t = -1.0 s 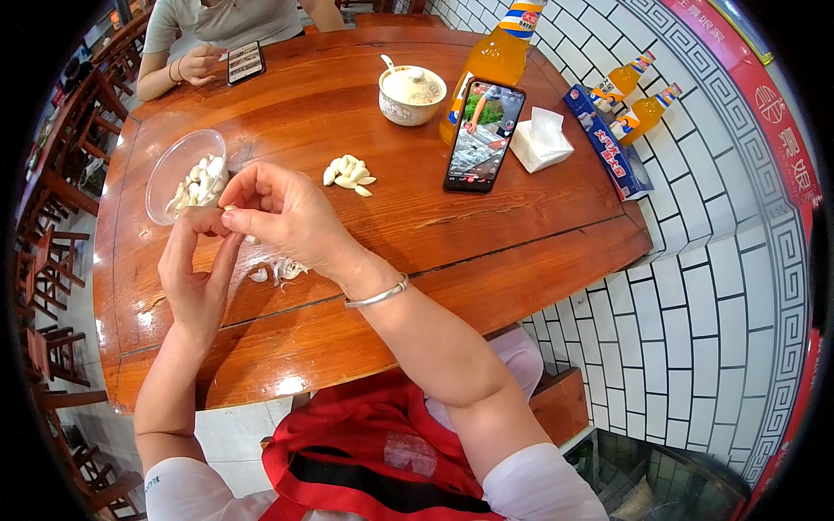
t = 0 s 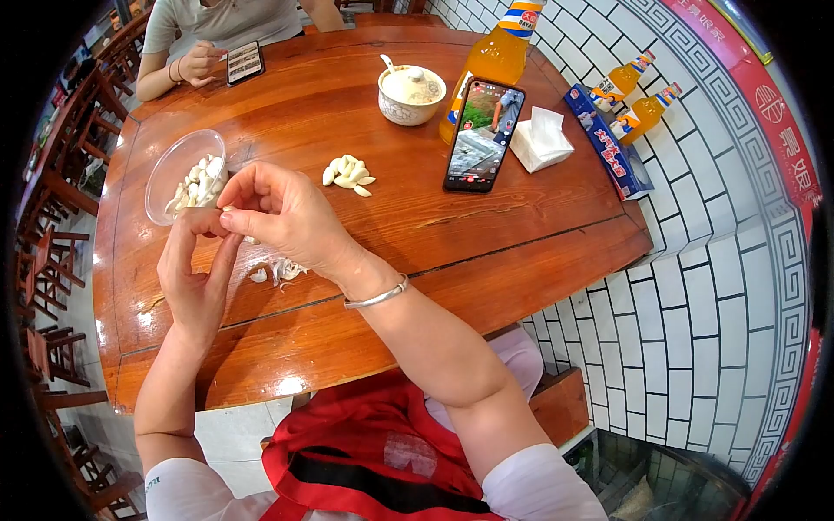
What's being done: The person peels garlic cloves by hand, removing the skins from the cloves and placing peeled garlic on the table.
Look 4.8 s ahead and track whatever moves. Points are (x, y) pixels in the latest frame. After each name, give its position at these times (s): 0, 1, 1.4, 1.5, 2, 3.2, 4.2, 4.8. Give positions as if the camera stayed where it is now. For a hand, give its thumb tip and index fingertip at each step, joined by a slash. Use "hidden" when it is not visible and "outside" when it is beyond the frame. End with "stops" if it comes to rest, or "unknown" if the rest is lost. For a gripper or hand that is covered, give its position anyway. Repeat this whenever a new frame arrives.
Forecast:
left hand: (234, 231)/(220, 227) (219, 226)/(203, 222) (222, 231)/(210, 225) (224, 231)/(214, 227) (213, 224)/(200, 217) (215, 226)/(199, 219) (211, 224)/(200, 224) (213, 224)/(203, 214)
right hand: (226, 218)/(225, 205) (231, 215)/(220, 190) (228, 219)/(221, 193) (227, 223)/(220, 194) (223, 228)/(207, 201) (224, 231)/(216, 208) (221, 227)/(218, 205) (225, 214)/(223, 202)

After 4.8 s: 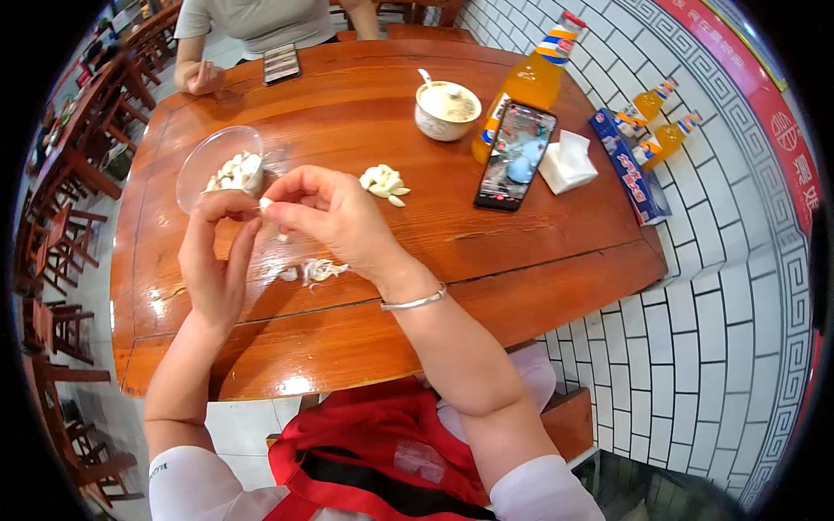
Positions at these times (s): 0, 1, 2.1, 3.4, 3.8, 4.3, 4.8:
garlic clove: (266, 206) hidden (298, 187) (266, 217) stops
left hand: (254, 220)/(246, 209) (261, 225)/(255, 221) (281, 250)/(274, 242) (257, 219)/(240, 213) stops
right hand: (269, 211)/(266, 200) (270, 209)/(270, 213) (308, 169)/(289, 179) (276, 208)/(261, 202) stops

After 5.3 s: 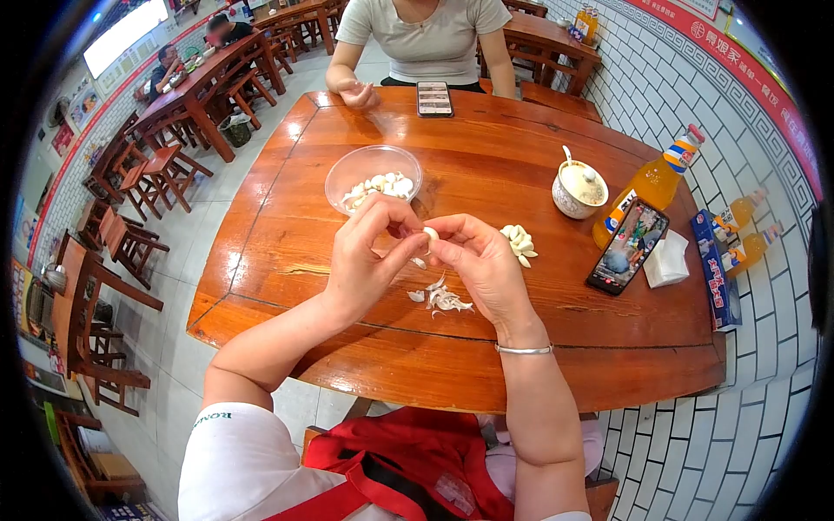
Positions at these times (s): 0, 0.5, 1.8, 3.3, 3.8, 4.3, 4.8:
left hand: (422, 236)/(414, 227) (421, 236)/(413, 226) (429, 249)/(426, 242) (427, 250)/(429, 249) (429, 255)/(437, 251) (431, 252)/(440, 249) (434, 260)/(427, 261)
right hand: (438, 238)/(427, 228) (440, 237)/(427, 227) (444, 235)/(444, 229) (450, 232)/(440, 234) (459, 224)/(444, 226) unknown

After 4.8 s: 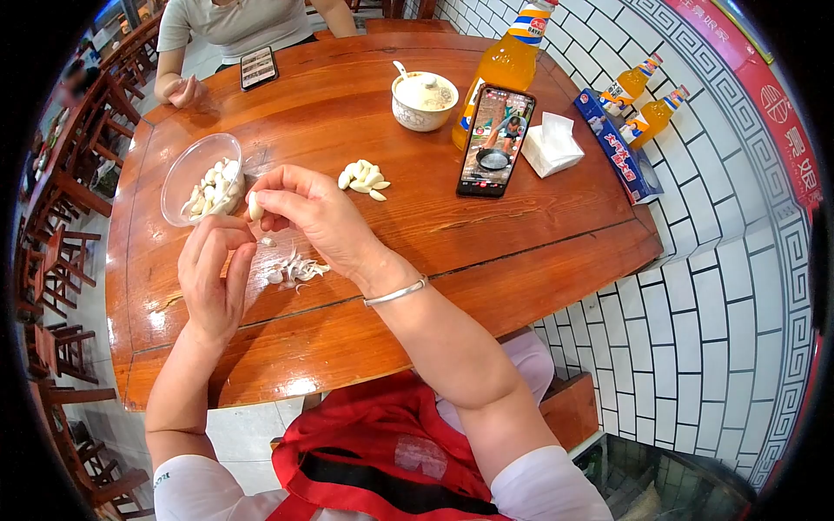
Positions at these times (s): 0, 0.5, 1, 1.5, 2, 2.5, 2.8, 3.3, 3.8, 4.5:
left hand: (252, 241)/(244, 245) (256, 242)/(242, 250) (262, 242)/(248, 241) (249, 233)/(242, 218) (251, 230)/(237, 208) (246, 228)/(232, 221) (245, 227)/(234, 223) (242, 224)/(236, 221) (237, 222)/(232, 209) (237, 227)/(229, 219)
right hand: (262, 192)/(254, 198) (261, 194)/(253, 200) (258, 198)/(250, 205) (258, 198)/(249, 205) (253, 204)/(247, 207) (246, 215)/(244, 209) (249, 213)/(243, 207) (250, 211)/(245, 204) (248, 209)/(241, 210) (246, 209)/(245, 221)

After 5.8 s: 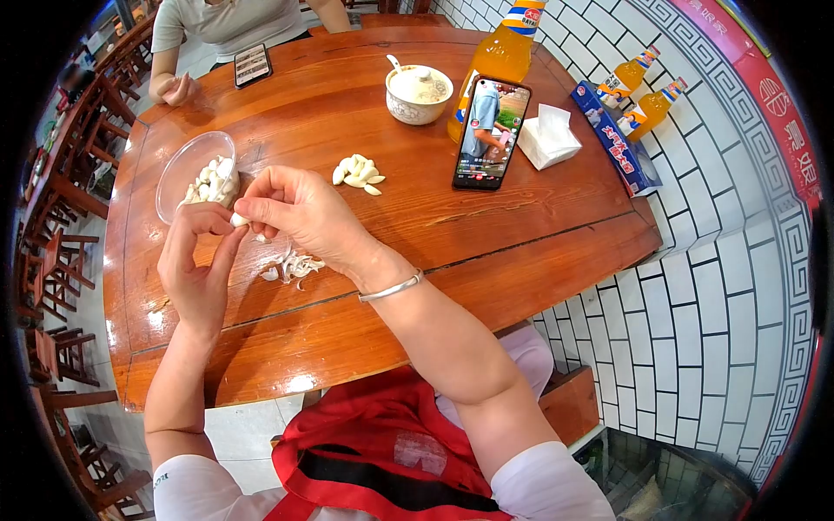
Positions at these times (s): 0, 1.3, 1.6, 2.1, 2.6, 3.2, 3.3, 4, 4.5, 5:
garlic clove: (240, 219) (234, 217) (232, 212) (236, 202) (238, 213) stops
right hand: (238, 207)/(244, 208) (238, 214)/(233, 208) (238, 221)/(223, 200) (243, 197)/(232, 199) (242, 199)/(242, 198) (241, 206)/(245, 205) (240, 206)/(246, 205) (244, 199)/(250, 203) (239, 221)/(230, 207) (240, 219)/(231, 205)

